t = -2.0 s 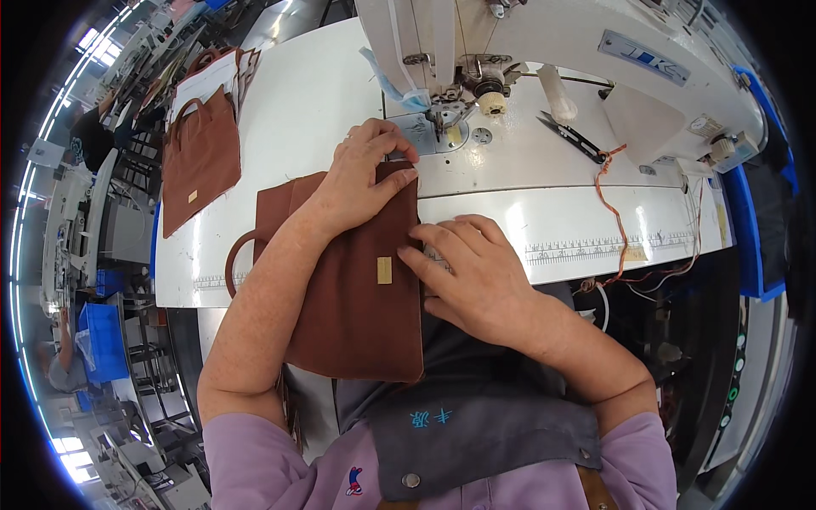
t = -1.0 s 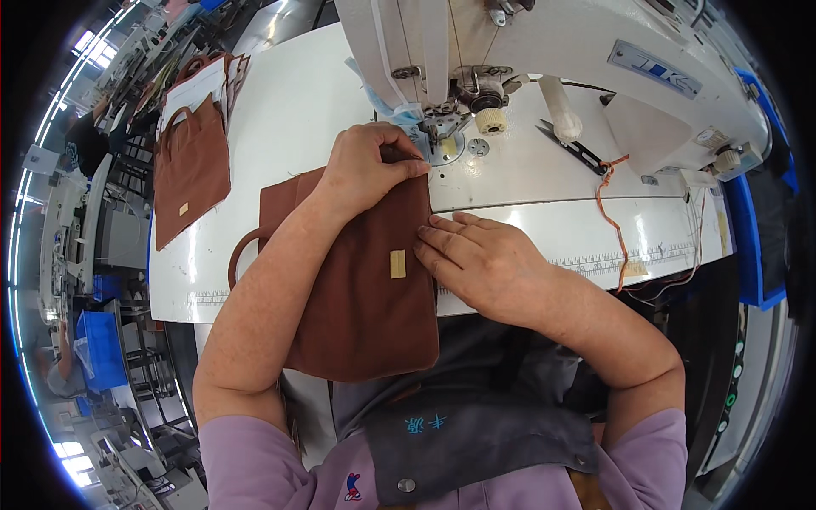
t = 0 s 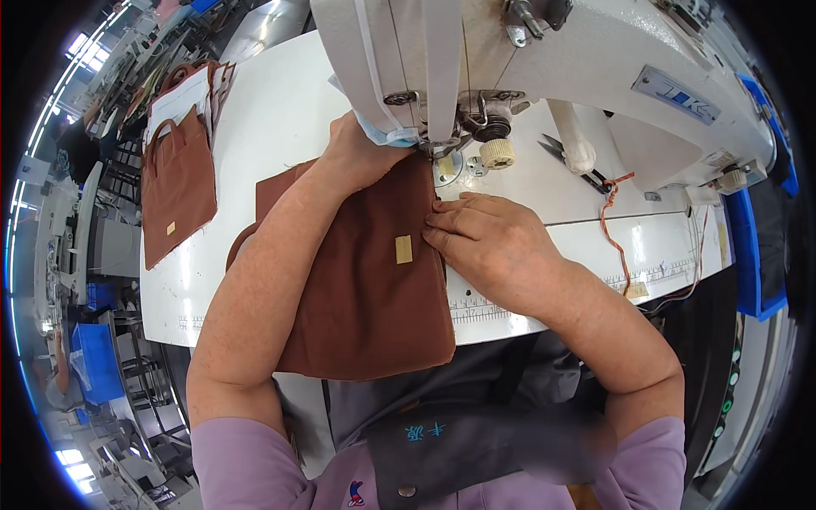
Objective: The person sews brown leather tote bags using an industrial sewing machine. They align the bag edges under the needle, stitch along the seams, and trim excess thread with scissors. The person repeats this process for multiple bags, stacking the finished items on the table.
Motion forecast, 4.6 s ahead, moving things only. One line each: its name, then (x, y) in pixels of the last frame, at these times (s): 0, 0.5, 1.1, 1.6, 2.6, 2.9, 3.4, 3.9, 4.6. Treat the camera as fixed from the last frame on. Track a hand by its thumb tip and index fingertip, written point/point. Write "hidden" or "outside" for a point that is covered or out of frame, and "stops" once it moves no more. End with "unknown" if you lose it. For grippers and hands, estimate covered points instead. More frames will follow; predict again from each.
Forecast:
brown leather tote bag: (361, 265) (363, 264) (359, 261) (351, 247) (356, 256) (354, 258) (346, 251) (345, 233) (326, 184)
left hand: (420, 141)/(421, 116) (415, 141)/(415, 116) (433, 344)/(429, 333) (347, 311)/(336, 297) (426, 353)/(435, 346) (422, 364)/(430, 356) (439, 289)/(447, 252) (441, 263)/(449, 225) (431, 203)/(441, 178)
right hand: (452, 252)/(432, 231) (452, 252)/(435, 232) (460, 325)/(459, 283) (410, 327)/(413, 291) (461, 342)/(457, 329) (455, 354)/(448, 341) (462, 359)/(456, 348) (466, 334)/(467, 326) (460, 261)/(462, 253)

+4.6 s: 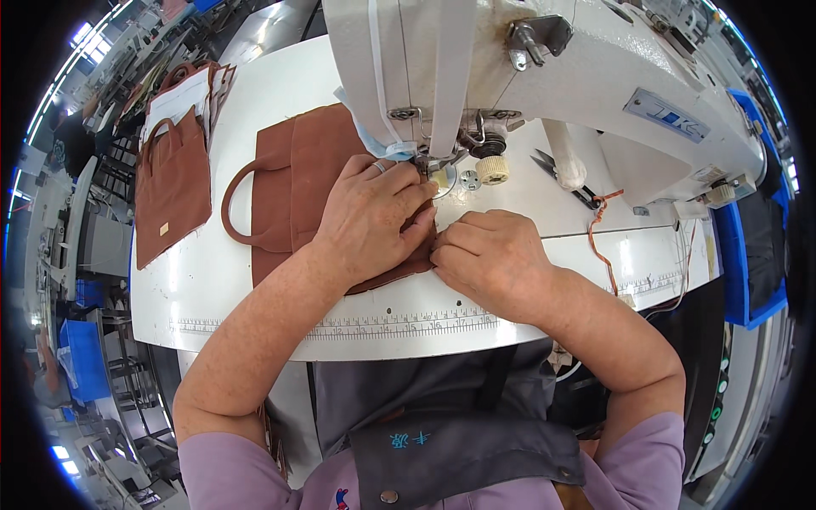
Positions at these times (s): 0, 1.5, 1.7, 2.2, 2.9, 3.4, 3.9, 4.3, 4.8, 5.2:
brown leather tote bag: (321, 191) (321, 144) (318, 137) (309, 148) (255, 224) (213, 307) (181, 307) (289, 306) (300, 293) (300, 318)
left hand: (423, 213)/(434, 189) (374, 192)/(417, 175) (371, 182)/(415, 165) (335, 201)/(377, 174) unknown
right hand: (450, 271)/(452, 263) (440, 232)/(438, 196) (440, 231)/(438, 192) (446, 235)/(438, 211) unknown

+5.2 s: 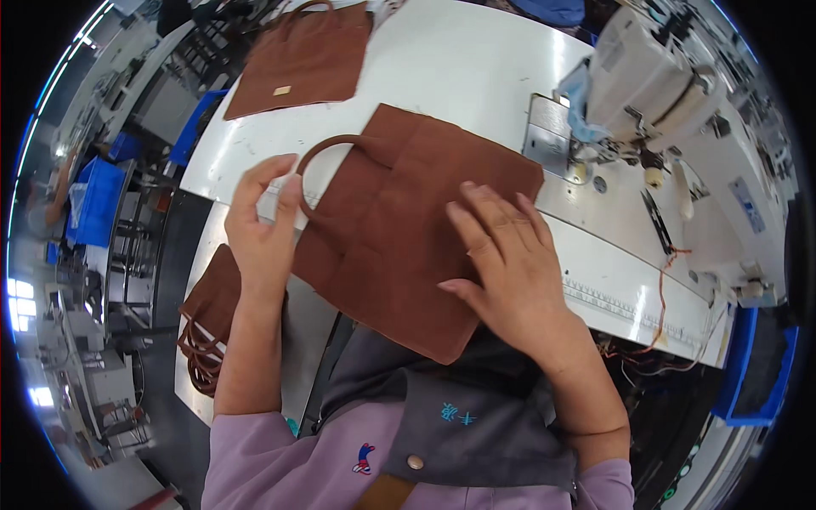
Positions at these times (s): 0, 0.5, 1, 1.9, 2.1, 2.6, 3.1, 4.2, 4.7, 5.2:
brown leather tote bag: (411, 229) (405, 261) (201, 307) (232, 308) (232, 302) (241, 270) stops
brown leather tote bag: (303, 61) (303, 61) (303, 61) (303, 61) (303, 61) (308, 70) (303, 90) (419, 224) (434, 216) (442, 219)
left hand: (302, 191)/(292, 166) (306, 224)/(309, 228) (185, 274)/(192, 275) (226, 349)/(214, 346) (215, 324)/(205, 321) (315, 57)/(295, 48) (332, 21)/(297, 43) (465, 210)/(457, 145) (515, 252)/(510, 214) (521, 208)/(505, 201)
right hand: (441, 294)/(446, 216) (476, 323)/(468, 248) (512, 272)/(507, 222) (507, 280)/(500, 241) (499, 284)/(493, 245) (490, 302)/(488, 257) (491, 305)/(489, 267) (542, 304)/(553, 265) (531, 273)/(538, 217) (545, 245)/(541, 193)

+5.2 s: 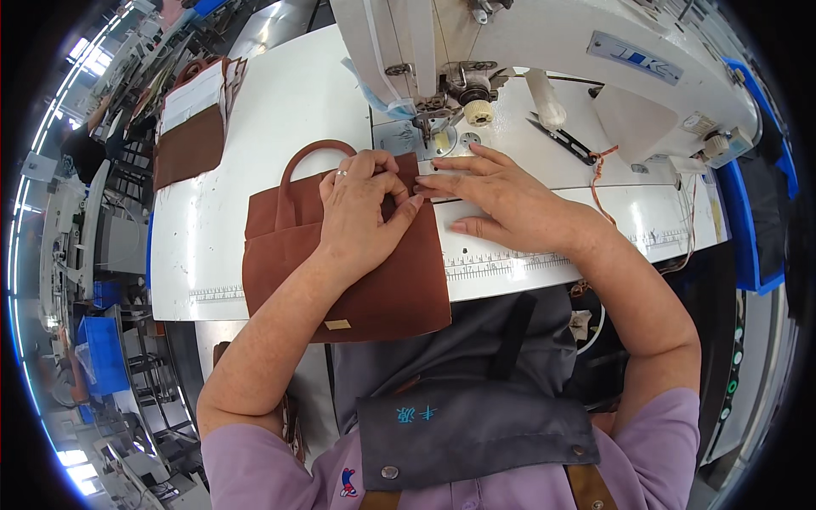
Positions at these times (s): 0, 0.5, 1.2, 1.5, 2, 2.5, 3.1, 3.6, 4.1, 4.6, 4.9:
brown leather tote bag: (347, 251) (348, 234) (348, 227) (348, 227) (347, 226) (347, 214) (345, 197) (344, 195) (346, 194) (347, 200) (351, 192)
left hand: (413, 204)/(395, 206) (405, 178)/(389, 178) (412, 172)/(396, 172) (413, 173)/(397, 175) (415, 192)/(409, 168) (425, 203)/(414, 156) (427, 181)/(415, 137) (424, 177)/(414, 136) (425, 179)/(415, 136) (424, 184)/(416, 140) (424, 173)/(412, 132)
right hand: (452, 228)/(422, 181) (459, 219)/(440, 179) (454, 196)/(440, 173) (456, 190)/(440, 167) (456, 186)/(441, 171) (460, 186)/(447, 163) (464, 182)/(454, 159) (468, 132)/(467, 138) (485, 85)/(468, 116) (489, 85)/(468, 115) (478, 97)/(467, 127)

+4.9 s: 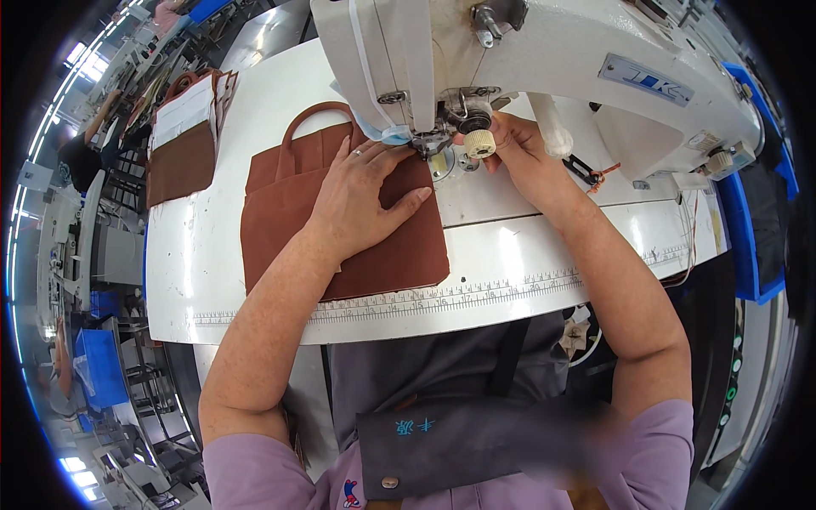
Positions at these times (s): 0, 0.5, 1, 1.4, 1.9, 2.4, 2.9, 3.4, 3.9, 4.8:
brown leather tote bag: (344, 214) (348, 215) (349, 215) (350, 216) (345, 213) (343, 214) (339, 214) (338, 213) (332, 183) (338, 184)
left hand: (420, 193)/(406, 149) (416, 273)/(422, 225) (391, 224)/(390, 216) (363, 207)/(369, 205) (375, 263)/(412, 192) (379, 258)/(411, 205) (398, 279)/(424, 194) (405, 280)/(426, 196) (401, 234)/(419, 164) (410, 239)/(419, 229)
right hand: (476, 115)/(464, 145) (457, 185)/(455, 174) (449, 202)/(443, 184) (441, 202)/(428, 184) (448, 211)/(453, 203) (455, 209)/(443, 191) (458, 207)/(456, 196) (458, 202)/(440, 189) (456, 192)/(442, 169) (471, 230)/(451, 227)

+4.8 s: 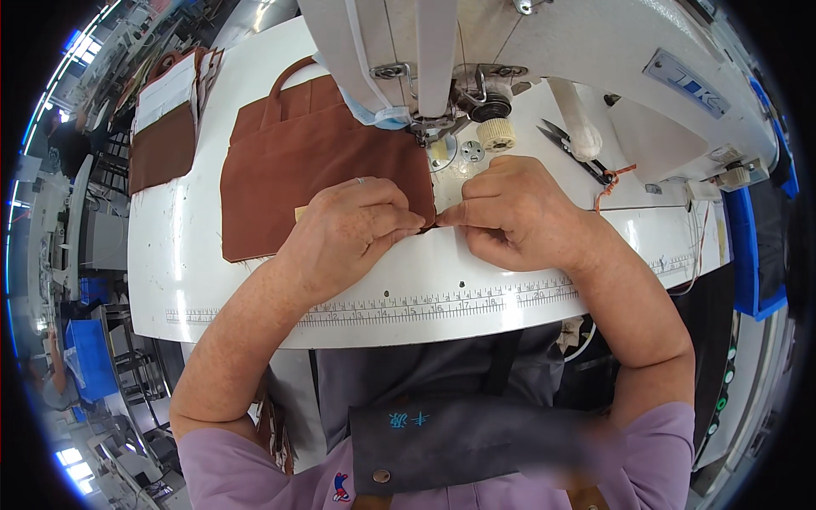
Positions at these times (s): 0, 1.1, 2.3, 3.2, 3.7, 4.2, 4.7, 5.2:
brown leather tote bag: (325, 172) (320, 169) (297, 146) (321, 243) (347, 263) stops
left hand: (404, 235)/(414, 224) (386, 239)/(424, 220) (374, 171)/(412, 149) (420, 215)/(418, 153) (444, 231)/(418, 150) (441, 262)/(428, 168) (387, 343)/(405, 326) (413, 361)/(421, 330)
right hand: (472, 228)/(450, 224) (447, 229)/(445, 219) (449, 192)/(439, 157) (445, 188)/(436, 156) (455, 182)/(448, 155) (485, 226)/(485, 215) (426, 355)/(428, 344) (423, 352)/(437, 373)

